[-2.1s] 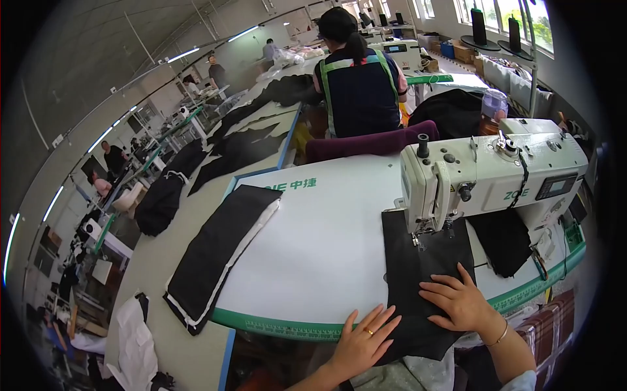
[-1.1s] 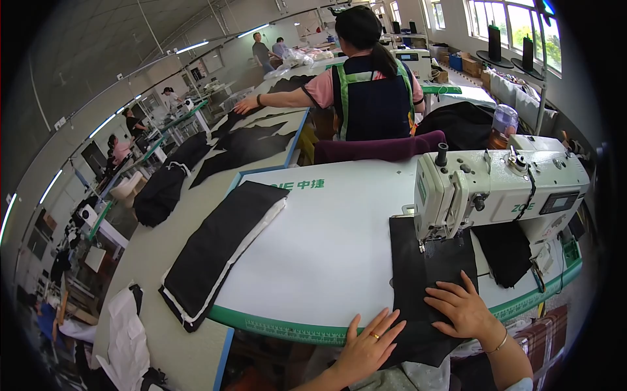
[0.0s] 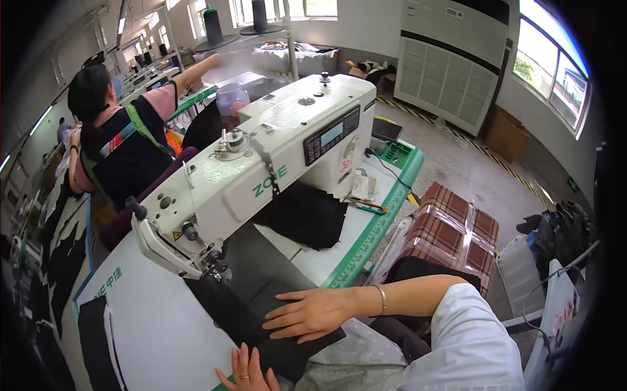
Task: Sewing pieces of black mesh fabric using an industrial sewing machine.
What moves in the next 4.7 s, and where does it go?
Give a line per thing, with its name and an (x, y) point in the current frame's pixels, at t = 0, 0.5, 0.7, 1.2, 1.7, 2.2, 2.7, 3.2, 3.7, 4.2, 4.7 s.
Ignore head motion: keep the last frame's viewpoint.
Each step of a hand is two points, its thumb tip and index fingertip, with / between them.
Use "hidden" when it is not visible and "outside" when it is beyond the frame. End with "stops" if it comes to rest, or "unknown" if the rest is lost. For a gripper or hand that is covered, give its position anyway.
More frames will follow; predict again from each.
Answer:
right hand: (300, 343)/(272, 334) (297, 343)/(270, 331) (297, 345)/(270, 331) (301, 339)/(273, 330) (305, 338)/(277, 325) (288, 324)/(259, 311) (275, 307)/(248, 296) (274, 304)/(247, 291) (283, 302)/(275, 301) (278, 306)/(267, 297) (275, 312)/(250, 300)

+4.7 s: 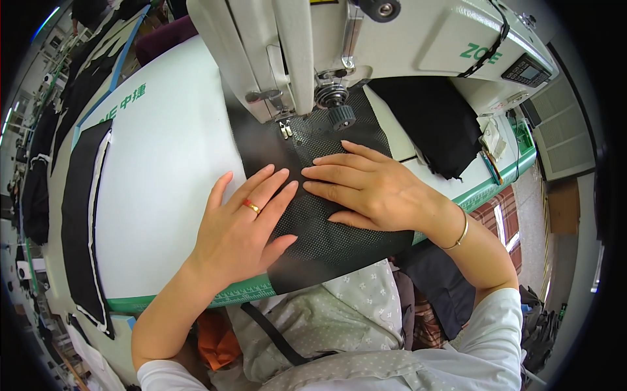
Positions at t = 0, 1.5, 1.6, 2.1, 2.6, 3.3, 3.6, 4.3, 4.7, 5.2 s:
black mesh panel with sewn strip: (318, 171) (316, 165) (316, 164) (292, 147) (278, 143) (276, 132) (259, 119) (245, 114) (245, 110) (231, 172)
left hand: (283, 234)/(291, 187) (263, 155)/(265, 126) (242, 122)/(242, 96) (219, 145)/(194, 111) (274, 217)/(283, 164) (263, 204)/(283, 162) (264, 182)/(277, 146) (268, 172)/(274, 137) (264, 164)/(272, 135) (241, 258)/(237, 216)
right hand: (334, 218)/(312, 186) (341, 134)/(341, 124) (346, 133)/(347, 119) (418, 154)/(414, 151) (326, 205)/(309, 164) (326, 191)/(307, 154) (324, 170)/(304, 141) (325, 152)/(312, 130) (327, 153)/(313, 129) (323, 175)/(314, 161)

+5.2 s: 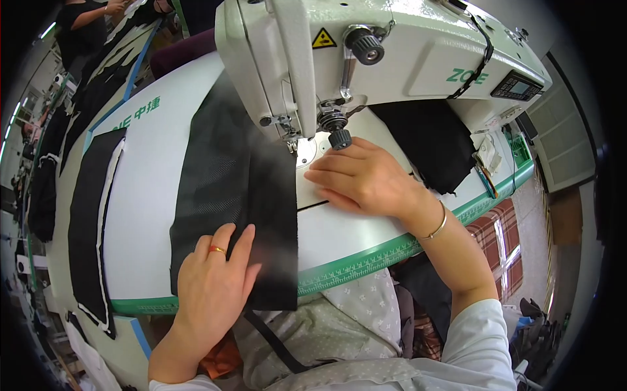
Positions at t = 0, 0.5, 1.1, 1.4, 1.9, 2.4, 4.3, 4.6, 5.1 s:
black mesh panel with sewn strip: (240, 186) (243, 188) (246, 188) (246, 189) (247, 187) (243, 178) (228, 152) (223, 140) (225, 137)
left hand: (247, 266)/(245, 227) (303, 238)/(291, 184) (306, 241)/(282, 178) (308, 242)/(286, 179) (309, 249)/(298, 185) (305, 224)/(292, 164) (291, 207)/(292, 169) (288, 195)/(290, 162) (287, 198)/(288, 165)
right hand: (326, 191)/(318, 177) (320, 194)/(307, 172) (328, 182)/(314, 175) (326, 181)/(315, 175) (320, 183)/(311, 172) (317, 173)/(312, 162) (320, 178)/(304, 168) stops

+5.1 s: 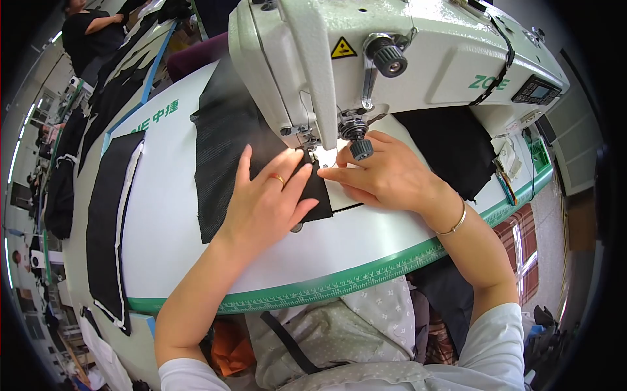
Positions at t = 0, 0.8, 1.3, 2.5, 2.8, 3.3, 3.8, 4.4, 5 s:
black mesh panel with sewn strip: (245, 142) (244, 143) (241, 141) (236, 114) (229, 118) (215, 224) (443, 381) (474, 308) (455, 288)
left hand: (307, 203)/(308, 170) (306, 206)/(312, 183) (307, 209)/(313, 172) (296, 172)/(282, 140) (275, 178)/(259, 141) (300, 318)/(294, 285) (370, 358)/(373, 347) (430, 273)/(444, 271) (140, 266)/(141, 263)
right hand: (343, 184)/(325, 176) (342, 191)/(335, 182) (342, 194)/(331, 184) (348, 181)/(347, 174) (349, 185)/(339, 175) (309, 301)/(303, 296) (483, 380)/(481, 383) (491, 353)/(495, 343) (427, 306)/(419, 293)

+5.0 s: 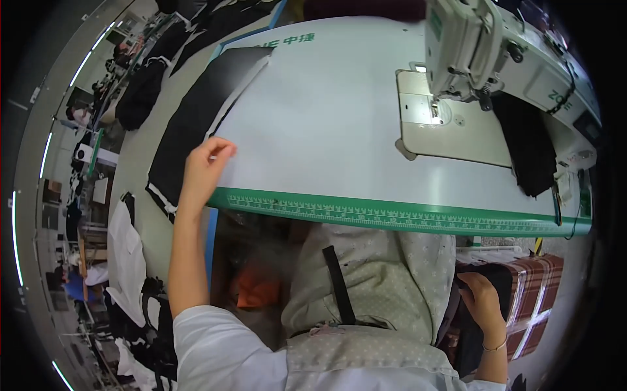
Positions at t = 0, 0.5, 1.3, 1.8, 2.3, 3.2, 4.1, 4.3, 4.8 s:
black mesh panel: (201, 112) (202, 112) (372, 174) (405, 168) (400, 151) (361, 165) (367, 167) (366, 169) (339, 158)
black fabric strip: (526, 145) (526, 145) (526, 145) (526, 144) (449, 222) (390, 168) (392, 172) (392, 174) (361, 149)
left hand: (230, 155)/(231, 153) (186, 147)/(187, 145) (394, 223)/(409, 168) (402, 209)/(423, 167) (462, 195)/(468, 177) (382, 122)/(377, 123) (388, 113)/(387, 101) (382, 117)/(380, 108) (280, 54)/(281, 38)
right hand: (463, 296)/(462, 279) (432, 286)/(425, 274) (421, 284)/(424, 264) (531, 171)/(535, 168) (453, 290)/(477, 259) (382, 241)/(382, 225) (395, 237)/(400, 219) (404, 236)/(415, 207) (387, 177)/(406, 181)

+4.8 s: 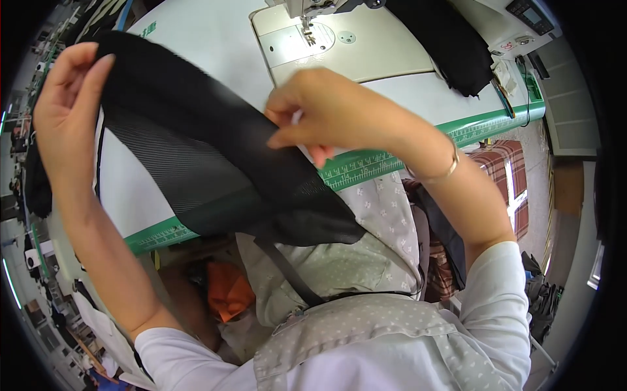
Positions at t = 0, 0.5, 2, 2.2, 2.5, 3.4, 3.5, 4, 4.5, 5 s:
black mesh panel: (201, 156) (23, 197) (236, 158) (236, 155) (240, 155) (243, 138) (241, 139) (243, 132) (236, 133) (234, 119)
black fabric strip: (230, 127) (31, 180) (248, 127) (251, 122) (252, 122) (237, 100) (235, 99) (236, 93) (231, 90) (237, 79)
left hand: (99, 74)/(96, 56) (46, 316)/(34, 311) (294, 121)/(287, 105) (292, 110)/(285, 97) (291, 117)/(277, 107) (283, 93)/(289, 57) (304, 124)/(306, 72) (304, 117)/(305, 61) (311, 117)/(303, 60) (309, 107)/(312, 83)
right hand: (275, 145)/(301, 139) (58, 76)/(49, 77) (343, 179)/(327, 147) (346, 175)/(328, 142) (347, 172)/(329, 137) (337, 122)/(319, 82) (336, 120)/(320, 80) (337, 107)/(321, 68) (336, 104)/(319, 64) (346, 84)/(335, 66)

